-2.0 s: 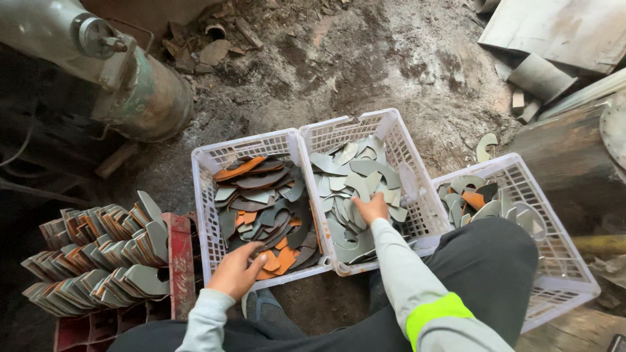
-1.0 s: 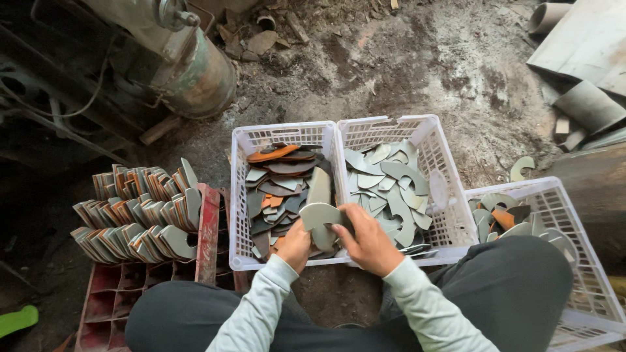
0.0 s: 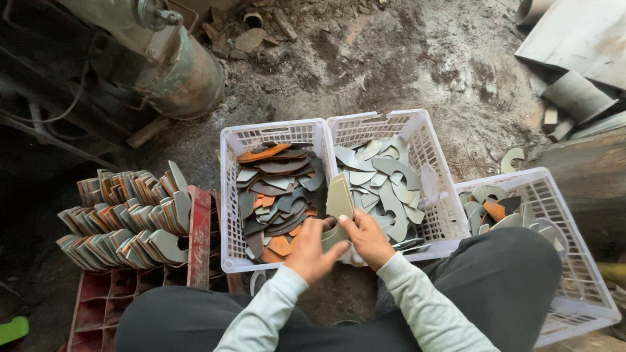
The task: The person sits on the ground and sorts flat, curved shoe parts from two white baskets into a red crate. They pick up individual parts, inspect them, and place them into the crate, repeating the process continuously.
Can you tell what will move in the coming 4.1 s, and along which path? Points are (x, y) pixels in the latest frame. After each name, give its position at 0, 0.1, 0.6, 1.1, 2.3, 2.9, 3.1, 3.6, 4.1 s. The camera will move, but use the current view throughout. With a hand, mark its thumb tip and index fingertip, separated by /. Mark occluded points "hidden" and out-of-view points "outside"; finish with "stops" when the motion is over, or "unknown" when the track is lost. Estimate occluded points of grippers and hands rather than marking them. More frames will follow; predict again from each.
stack of curved gray and orange shoe parts: (338, 210) (337, 210) (296, 211) (214, 205) (289, 220) (299, 225) (298, 227) (286, 219) (288, 223)
left hand: (343, 244)/(326, 224) (331, 230)/(313, 212) (286, 204)/(288, 192) (201, 191)/(195, 173) (266, 202)/(266, 204) (269, 207)/(274, 204) (276, 204)/(277, 197) (273, 205)/(276, 193) (274, 205)/(281, 192)
right hand: (341, 217)/(334, 218) (341, 217)/(333, 216) (310, 234)/(301, 212) (309, 189)/(305, 186) (348, 198)/(353, 182) (326, 225)/(315, 218) (317, 232)/(303, 216) (305, 243)/(295, 220) (304, 260)/(294, 223)

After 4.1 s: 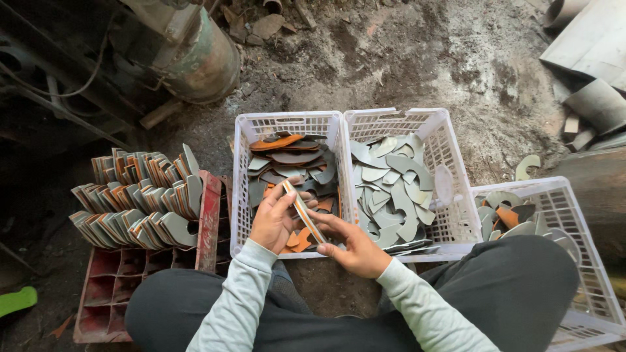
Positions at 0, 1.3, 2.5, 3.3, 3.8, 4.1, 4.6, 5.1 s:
stack of curved gray and orange shoe parts: (303, 211) (174, 217) (180, 220) stops
stack of curved gray and orange shoe parts: hidden hidden hidden (372, 194) (379, 202) (392, 197) (410, 203) (352, 212)
left hand: (290, 193)/(297, 179) (172, 221)/(161, 209) (309, 233)/(303, 213) (301, 229)/(295, 211) (299, 230)/(292, 212) (305, 229)/(299, 210) (380, 251)/(391, 223) (347, 225)/(362, 216)
right hand: (319, 251)/(310, 212) (310, 248)/(305, 224) (422, 181)/(425, 178) (379, 212)/(385, 189) (382, 223)/(378, 206) (381, 221)/(390, 202) (403, 227)/(412, 204) (395, 199)/(410, 170)

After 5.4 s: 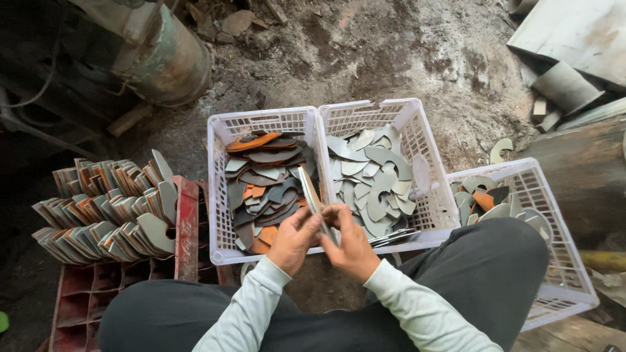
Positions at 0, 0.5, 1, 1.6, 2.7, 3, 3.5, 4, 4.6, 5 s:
stack of curved gray and orange shoe parts: (315, 203) (307, 216) (298, 210) (179, 210) (213, 203) (273, 207) (271, 211) (254, 217) (253, 220) (155, 203)
left hand: (317, 218)/(327, 211) (279, 200)/(285, 197) (271, 198)/(287, 198) (183, 190)/(186, 175) (207, 184)/(209, 187) (247, 188)/(254, 190) (257, 195)/(267, 190) (250, 190)/(255, 180) (261, 203)/(256, 189) (176, 195)/(162, 185)
right hand: (319, 236)/(324, 210) (326, 225)/(324, 217) (330, 214)/(329, 203) (236, 229)/(222, 208) (307, 191)/(305, 181) (310, 211)/(304, 208) (301, 222)/(293, 204) (283, 241)/(273, 212) (282, 253)/(268, 221) (285, 235)/(281, 211)

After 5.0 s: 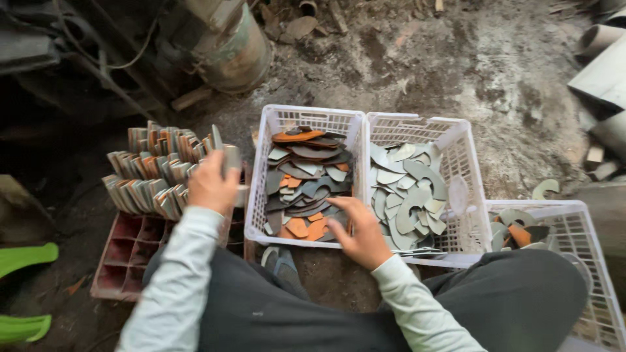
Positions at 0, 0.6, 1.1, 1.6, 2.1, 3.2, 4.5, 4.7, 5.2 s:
stack of curved gray and orange shoe parts: (232, 168) (206, 185) (201, 183) (197, 197) (218, 180) stops
stack of curved gray and orange shoe parts: hidden hidden hidden hidden hidden hidden (412, 204) (412, 202) (352, 184)
red plastic crate with compartments: (170, 219) (170, 219) (170, 219) (170, 219) (170, 219) (181, 222) (192, 215) stops
left hand: (234, 170)/(224, 159) (208, 193)/(191, 174) (196, 185)/(191, 178) (187, 210)/(187, 172) (200, 213)/(192, 173) (242, 244)/(238, 252) (369, 201)/(368, 194) (365, 204)/(362, 197) (338, 155)/(346, 145)
right hand: (330, 223)/(331, 200) (332, 222)/(330, 213) (337, 220)/(333, 214) (315, 251)/(314, 228) (319, 256)/(320, 237) (336, 242)/(336, 232) (401, 216)/(419, 203) (405, 208)/(422, 198) (364, 202)/(358, 197)

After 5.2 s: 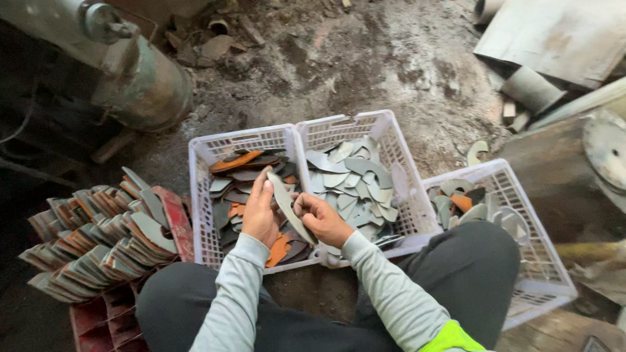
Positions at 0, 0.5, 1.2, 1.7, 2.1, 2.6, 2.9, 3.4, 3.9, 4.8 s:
stack of curved gray and orange shoe parts: (288, 205) (280, 204) (295, 207) (289, 214) (207, 205) (188, 206) (194, 205) (240, 211) (285, 223) (284, 214)
left hand: (264, 182)/(271, 168) (263, 181)/(266, 166) (280, 191)/(281, 179) (279, 199)/(281, 183) (188, 191)/(182, 169) (173, 190)/(162, 172) (182, 187)/(167, 175) (224, 185)/(217, 183) (267, 194)/(270, 192) (274, 196)/(272, 181)
right hand: (305, 219)/(297, 217) (328, 181)/(332, 167) (302, 223)/(297, 205) (301, 242)/(294, 215) (284, 209)/(276, 192) (259, 203)/(267, 196) (276, 210)/(284, 204) (293, 196)/(289, 185) (311, 226)/(300, 212) (298, 241)/(289, 212)

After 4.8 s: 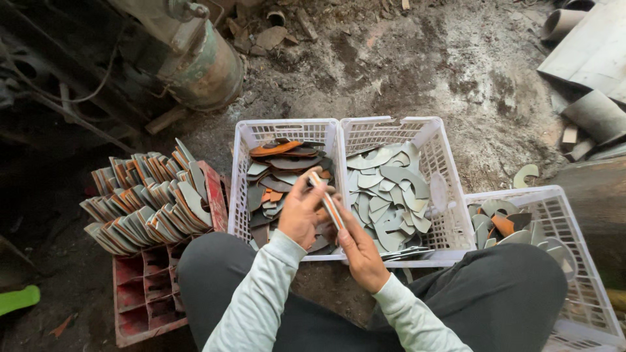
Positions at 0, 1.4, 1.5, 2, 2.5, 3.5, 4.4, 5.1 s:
stack of curved gray and orange shoe parts: (329, 203) (320, 213) (319, 214) (280, 211) (65, 256) hidden hidden hidden
left hand: (321, 185)/(320, 171) (315, 182)/(324, 175) (315, 183)/(325, 174) (286, 229)/(278, 221) (75, 262)/(65, 263) (121, 216)/(89, 205) (354, 226)/(347, 221) (403, 213)/(399, 202)
right hand: (340, 232)/(334, 202) (323, 260)/(320, 246) (319, 257)/(323, 247) (298, 267)/(288, 245) (321, 256)/(320, 247) (385, 228)/(384, 231) outside outside

